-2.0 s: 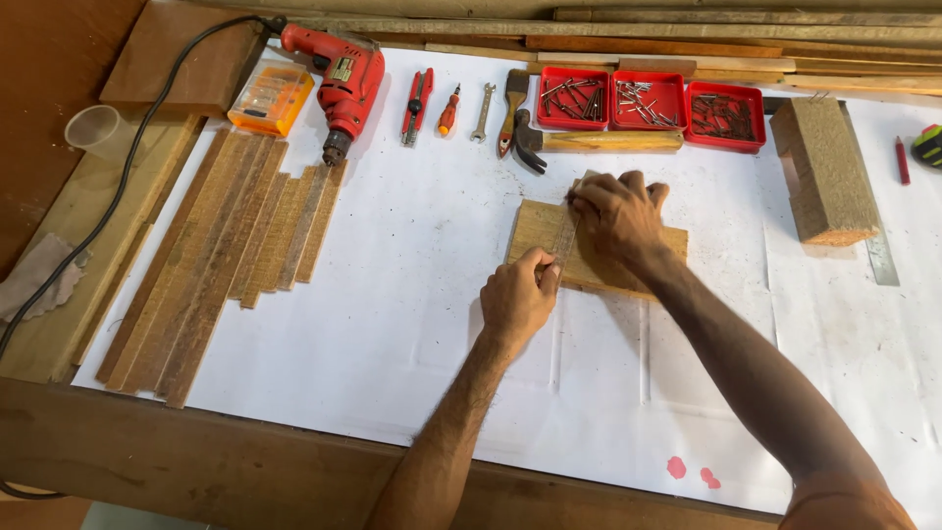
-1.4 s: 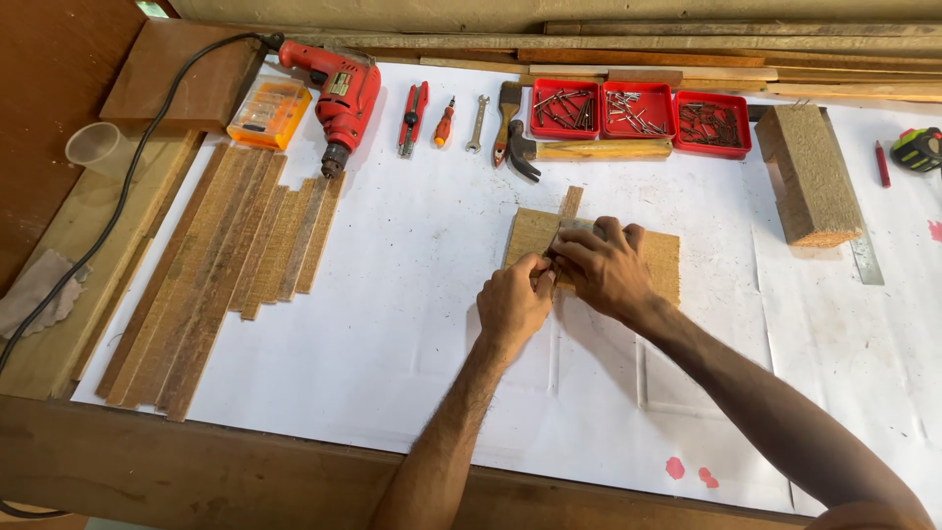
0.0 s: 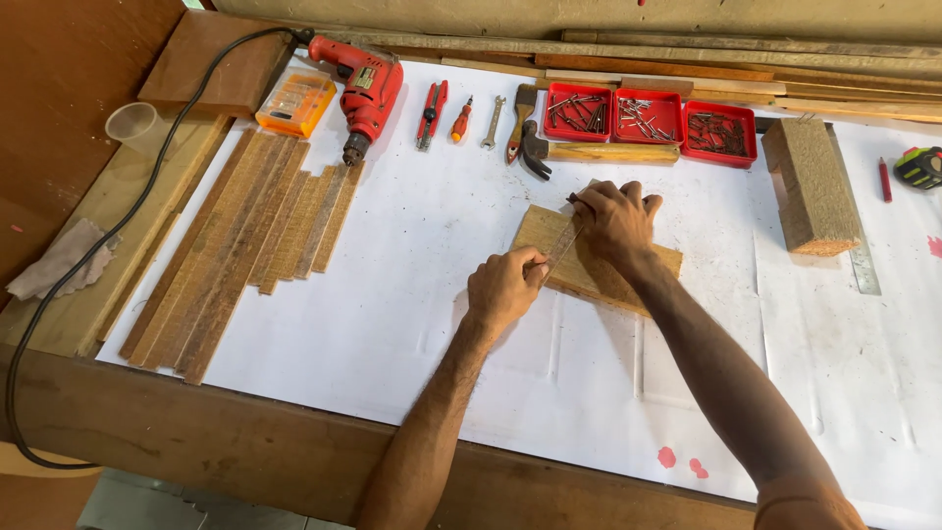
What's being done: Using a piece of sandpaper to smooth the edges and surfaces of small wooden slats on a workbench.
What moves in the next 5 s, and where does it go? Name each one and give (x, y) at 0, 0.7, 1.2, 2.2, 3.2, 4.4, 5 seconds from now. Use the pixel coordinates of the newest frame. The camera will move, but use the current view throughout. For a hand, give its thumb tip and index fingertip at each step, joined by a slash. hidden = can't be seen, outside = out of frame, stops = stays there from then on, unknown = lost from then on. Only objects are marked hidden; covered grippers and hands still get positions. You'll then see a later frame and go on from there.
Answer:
short thin wooden slat: (561, 244) (566, 243) (575, 239) (611, 267) (598, 267) (580, 259) (591, 264)
folded piece of sandpaper: (583, 200) (593, 206) (597, 261) (668, 252) (630, 259) (588, 238) (646, 270)
left hand: (547, 268)/(542, 266) (546, 267)/(541, 267) (546, 266)/(543, 262) (578, 266)/(586, 255) (576, 265)/(581, 255) (570, 263)/(538, 226) (568, 266)/(540, 246)
right hand: (575, 209)/(578, 204) (587, 213)/(592, 208) (590, 268)/(594, 253) (667, 279)/(659, 258) (628, 295)/(618, 279) (590, 268)/(578, 254) (654, 301)/(638, 290)

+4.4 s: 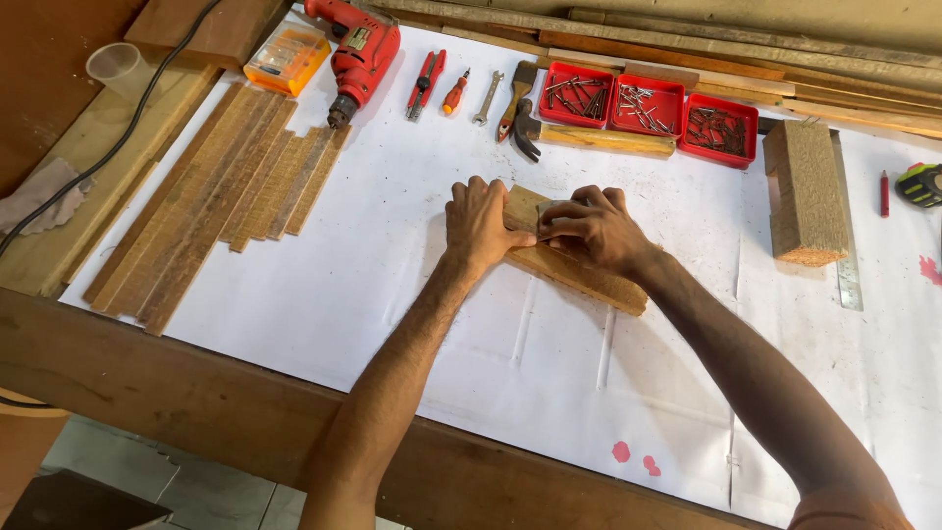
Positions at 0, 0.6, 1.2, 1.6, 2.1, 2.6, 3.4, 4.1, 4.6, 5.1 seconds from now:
short thin wooden slat: (542, 241) (552, 248) (524, 249) (522, 239) (523, 243) (563, 255) (604, 245) (600, 255) stops
folded piece of sandpaper: (551, 221) (605, 259) (512, 210) (556, 241) (510, 214) (621, 267) (630, 242) (597, 212) (589, 185) (602, 213)
left hand: (532, 245)/(503, 205) (529, 248)/(503, 225) (508, 251)/(490, 199) (506, 251)/(493, 202) (484, 237)/(492, 201) (533, 258)/(537, 239) (615, 313)/(609, 287) stops
right hand: (550, 252)/(540, 236) (610, 290)/(595, 278) (514, 246)/(505, 226) (559, 277)/(544, 265) (514, 250)/(500, 235) (620, 303)/(605, 290) (622, 274)/(614, 250) (587, 243)/(585, 221) (581, 218)/(575, 198) (593, 247)/(585, 232)

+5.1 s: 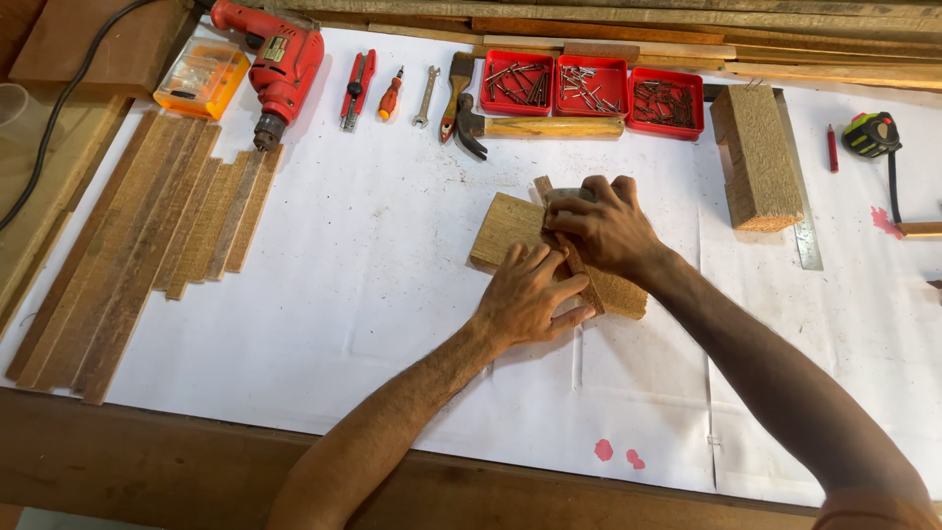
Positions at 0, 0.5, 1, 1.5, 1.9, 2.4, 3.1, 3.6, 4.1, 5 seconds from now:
short thin wooden slat: (568, 250) (565, 254) (574, 254) (549, 253) (547, 253) (551, 247) (543, 257) (541, 255) (554, 261) (434, 213)
folded piece of sandpaper: (565, 206) (552, 196) (610, 211) (578, 232) (591, 218) (588, 207) (567, 225) (557, 222) (632, 205) (494, 227)
left hand: (591, 315)/(581, 280) (590, 314)/(579, 280) (610, 284)/(580, 251) (527, 279)/(539, 264) (527, 279)/(533, 273) (526, 278)/(533, 271) (523, 279)/(533, 272) (527, 277)/(532, 270) (521, 282)/(539, 248) (421, 246)/(416, 226)
right hand: (560, 242)/(550, 228) (545, 232)/(541, 215) (609, 233)/(605, 217) (564, 264)/(565, 244) (577, 253)/(578, 232) (579, 239)/(573, 222) (568, 258)/(552, 240) (554, 261)/(543, 246) (624, 230)/(624, 210) (492, 246)/(502, 228)

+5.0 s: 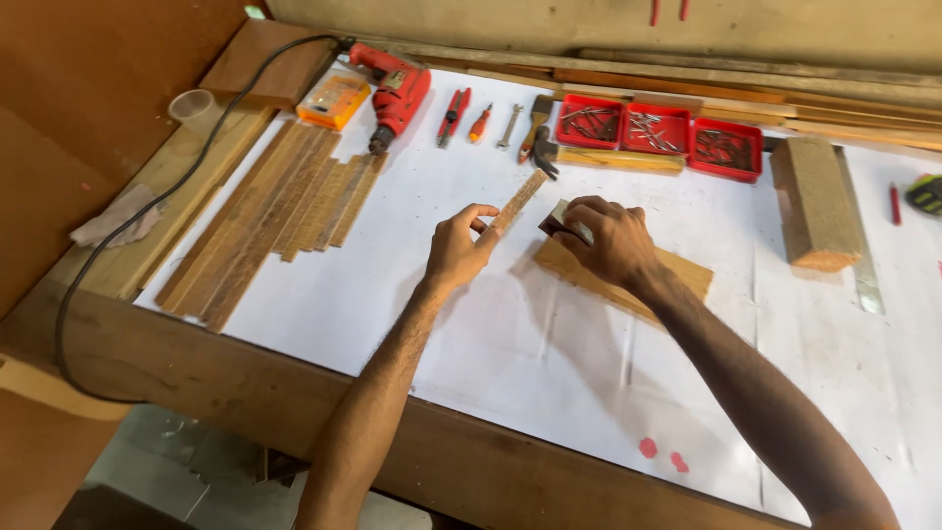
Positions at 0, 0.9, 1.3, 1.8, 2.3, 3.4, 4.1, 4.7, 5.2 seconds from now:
short thin wooden slat: (514, 206) (355, 194) (357, 210) (360, 230) stops
folded piece of sandpaper: (564, 222) (390, 194) (379, 190) (424, 201) (654, 226) hidden (918, 298) stops
flat rectangular wooden board: (626, 275) (626, 275) (626, 275) (626, 275) (626, 275) (626, 275) (626, 293) (644, 278) outside
left hand: (500, 231)/(496, 216) (360, 221)/(348, 211) (361, 202)/(351, 199) (408, 211)/(398, 193) (634, 233)/(628, 207) (746, 263)/(759, 247) (561, 301)/(608, 235) (600, 259)/(615, 238) (887, 260)/(917, 229)
right hand: (561, 238)/(570, 225) (379, 171)/(394, 183) (383, 179)/(395, 159) (433, 191)/(448, 167) (660, 229)/(674, 224) (853, 267)/(868, 253) (664, 322)/(680, 278) (684, 301)/(703, 290) outside

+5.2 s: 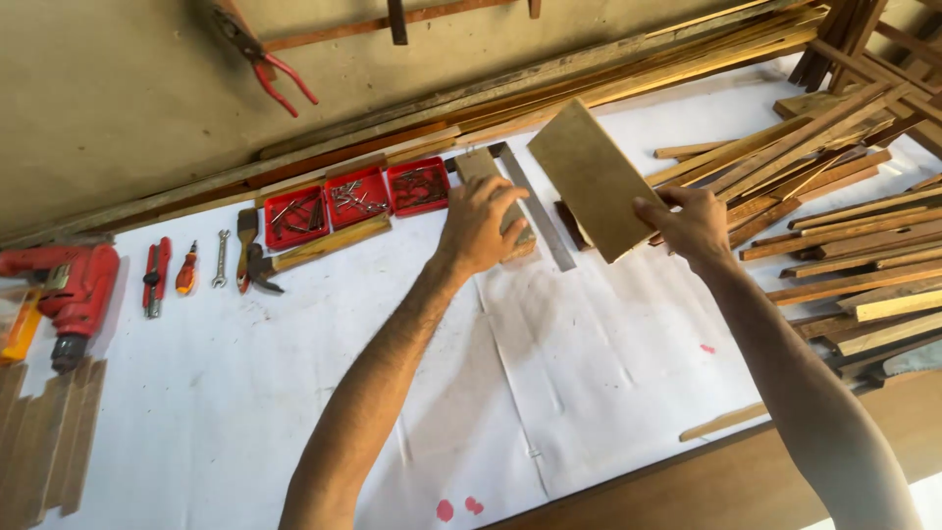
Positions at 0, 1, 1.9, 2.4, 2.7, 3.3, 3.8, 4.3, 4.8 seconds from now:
flat rectangular wooden board: (596, 180) (638, 152) (616, 160) (619, 166) (603, 162) stops
paintbrush with red-tipped handle: (244, 247) (244, 247) (244, 247) (244, 247) (244, 247) (244, 247) (244, 247) (215, 255) (341, 226)
left hand: (523, 222)/(524, 193) (647, 231)/(632, 221) (562, 183)/(566, 149) (560, 180)/(566, 146) (562, 186)/(571, 158) (368, 256)/(362, 246) (229, 276)/(213, 269) (192, 268)/(177, 273) (289, 279)/(278, 262)
right hand: (638, 205)/(646, 202) (671, 160)/(674, 168) (645, 174)/(651, 186) (648, 182)/(659, 188) (640, 185)/(649, 175) (407, 272)/(399, 262) (250, 252)/(235, 245) (220, 247)/(212, 242) (337, 241)/(340, 237)

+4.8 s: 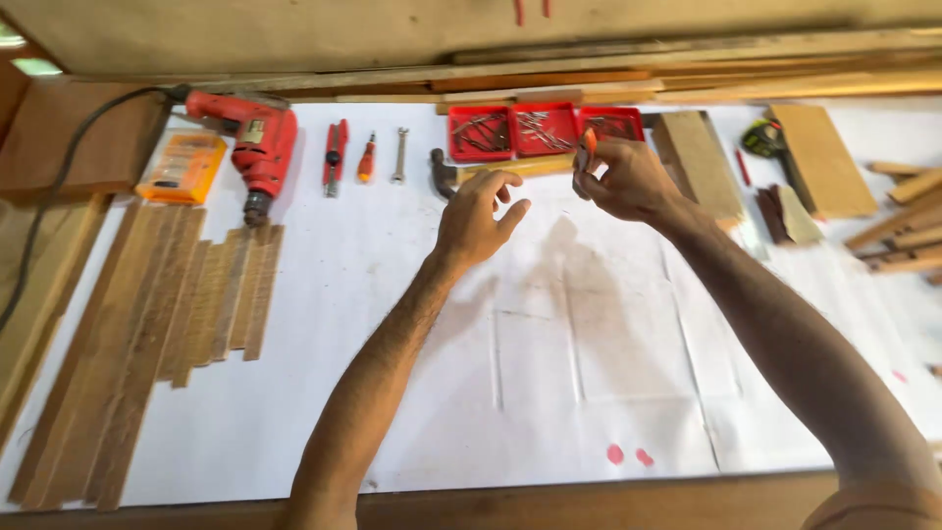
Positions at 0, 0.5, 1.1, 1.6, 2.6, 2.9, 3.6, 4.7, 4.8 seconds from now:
paintbrush with red-tipped handle: (584, 163) (728, 301) (597, 267) (613, 285) (671, 279) (608, 292) (468, 296) (476, 252) (508, 236)
left hand: (529, 207)/(519, 186) (703, 320)/(701, 294) (598, 315)/(585, 283) (615, 337)/(605, 290) (611, 336)/(618, 308) (575, 318)/(579, 298) (451, 323)/(453, 305) (479, 291)/(465, 267) (503, 287)/(491, 259)
right hand: (580, 178)/(581, 175) (727, 310)/(726, 296) (593, 290)/(598, 285) (629, 306)/(616, 285) (676, 302)/(680, 290) (611, 315)/(615, 302) (466, 318)/(475, 309) (473, 269)/(476, 262) (504, 257)/(508, 251)

